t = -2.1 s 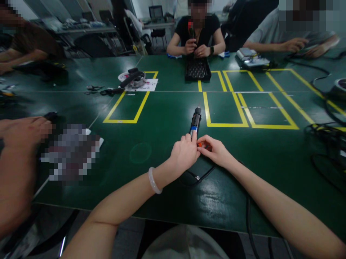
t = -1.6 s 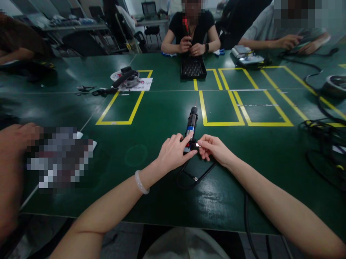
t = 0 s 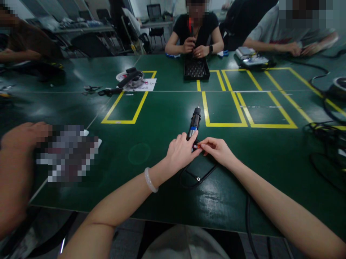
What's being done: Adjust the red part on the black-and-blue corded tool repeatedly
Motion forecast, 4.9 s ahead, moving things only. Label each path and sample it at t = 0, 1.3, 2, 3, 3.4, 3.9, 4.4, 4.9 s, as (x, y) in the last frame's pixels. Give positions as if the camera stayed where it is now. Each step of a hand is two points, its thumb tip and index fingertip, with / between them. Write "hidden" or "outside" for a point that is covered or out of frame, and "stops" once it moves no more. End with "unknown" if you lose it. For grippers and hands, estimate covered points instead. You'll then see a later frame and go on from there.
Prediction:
black-and-blue corded electric screwdriver: (193, 129) (127, 113) (120, 110) (195, 129) stops
left hand: (200, 149)/(197, 132) (133, 120)/(129, 113) (127, 119)/(117, 109) (197, 145)/(195, 130) (199, 150)/(197, 134) (195, 151)/(196, 137) (197, 147)/(199, 145) (195, 145)/(197, 145)
right hand: (199, 146)/(199, 148) (206, 140)/(203, 141) (206, 141)/(202, 142) (202, 146)/(200, 143) (199, 147)/(199, 145) (202, 140)/(206, 147) (202, 140)/(204, 145) (202, 140)/(203, 143)

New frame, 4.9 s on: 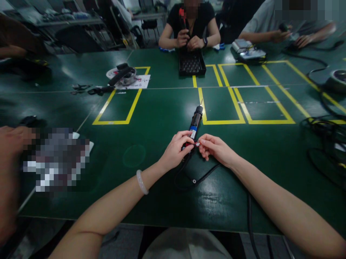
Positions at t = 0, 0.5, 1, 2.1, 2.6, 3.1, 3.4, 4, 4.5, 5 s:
black-and-blue corded electric screwdriver: (194, 128) (193, 128) (193, 127) (193, 128) (193, 129) (193, 129) (193, 128) (193, 128) (187, 127) (128, 113)
left hand: (192, 146)/(194, 145) (193, 146)/(194, 146) (193, 147)/(195, 144) (189, 144)/(194, 142) (191, 150)/(195, 134) (192, 150)/(194, 133) (192, 149)/(194, 133) (198, 151)/(197, 134) (188, 149)/(190, 137) (135, 126)/(133, 119)
right hand: (199, 141)/(200, 143) (199, 140)/(200, 143) (198, 148)/(199, 145) (197, 150)/(200, 146) (197, 150)/(199, 146) (196, 150)/(198, 147) (196, 151)/(197, 147) (201, 152)/(195, 143) (205, 144)/(202, 138) (205, 142)/(202, 140)

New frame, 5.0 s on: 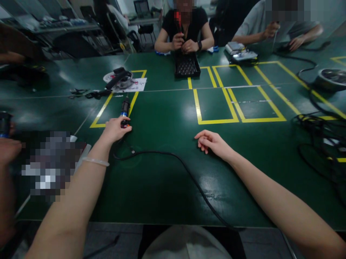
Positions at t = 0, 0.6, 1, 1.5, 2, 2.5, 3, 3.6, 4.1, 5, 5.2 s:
black-and-blue corded electric screwdriver: (124, 115) (111, 112) (118, 115) (173, 128) (188, 129) stops
left hand: (131, 127)/(129, 121) (122, 123)/(107, 112) (125, 122)/(116, 116) (180, 143)/(173, 128) (190, 156)/(187, 132) (190, 153)/(191, 139) (187, 149)/(188, 146) stops
right hand: (198, 141)/(196, 139) (197, 142)/(195, 141) (196, 142)/(194, 142) (196, 142)/(194, 142) (192, 155)/(190, 149) (190, 143)/(194, 146) (192, 141)/(195, 145) (191, 144)/(190, 144) (189, 148)/(191, 146) (189, 151)/(192, 149) (189, 151)/(192, 149)

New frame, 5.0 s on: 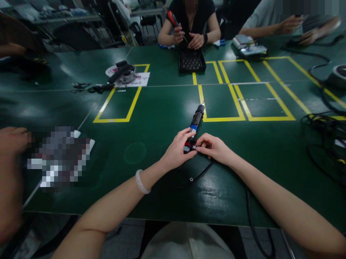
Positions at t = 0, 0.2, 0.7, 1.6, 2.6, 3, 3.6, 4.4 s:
black-and-blue corded electric screwdriver: (194, 127) (193, 127) (194, 128) (182, 124) (110, 106) (116, 110) (186, 126) (193, 126)
right hand: (195, 149)/(198, 147) (195, 149)/(198, 147) (197, 148)/(197, 146) (205, 137)/(204, 136) (203, 140)/(202, 140) (202, 140)/(201, 140) (204, 140)/(201, 138) (198, 140)/(200, 144)

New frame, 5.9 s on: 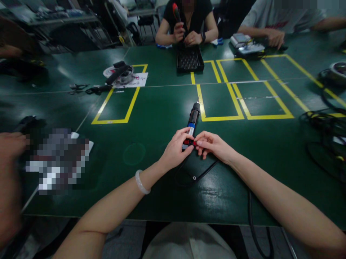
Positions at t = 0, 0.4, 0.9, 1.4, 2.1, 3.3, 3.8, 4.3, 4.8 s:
black-and-blue corded electric screwdriver: (191, 125) (191, 126) (191, 125) (191, 126) (191, 126) (113, 109) (115, 110) (166, 124) (188, 126)
left hand: (192, 146)/(194, 140) (195, 151)/(196, 132) (195, 151)/(195, 131) (197, 149)/(190, 129) (194, 147)/(197, 133) (123, 119)/(112, 108) (121, 118)/(113, 115) (175, 137)/(166, 124) (199, 144)/(190, 127)
right hand: (196, 143)/(196, 142) (196, 146)/(197, 146) (195, 147)/(197, 145) (195, 145)/(196, 142) (205, 140)/(202, 134) (205, 136)/(203, 135) (204, 137)/(203, 137) (207, 133)/(204, 134) (198, 147)/(190, 142)

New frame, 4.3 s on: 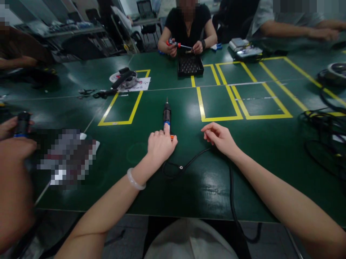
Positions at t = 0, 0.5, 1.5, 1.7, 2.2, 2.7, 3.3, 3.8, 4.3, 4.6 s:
black-and-blue corded electric screwdriver: (167, 124) (187, 125) (187, 126) (187, 125) (187, 125) (188, 126) (187, 126) (186, 125) (185, 126) (165, 121)
left hand: (175, 136)/(167, 124) (198, 142)/(190, 127) (192, 149)/(188, 128) (192, 149)/(187, 129) (192, 149)/(187, 129) (192, 149)/(188, 128) (195, 145)/(189, 127) (189, 144)/(191, 134) (189, 146)/(190, 137) (168, 139)/(169, 131)
right hand: (205, 132)/(202, 132) (197, 145)/(190, 140) (195, 139)/(196, 140) (195, 142)/(194, 139) (194, 145)/(195, 140) (193, 145)/(196, 143) (196, 145)/(193, 143) (201, 138)/(198, 136) (202, 136)/(200, 136) (207, 131)/(205, 131)

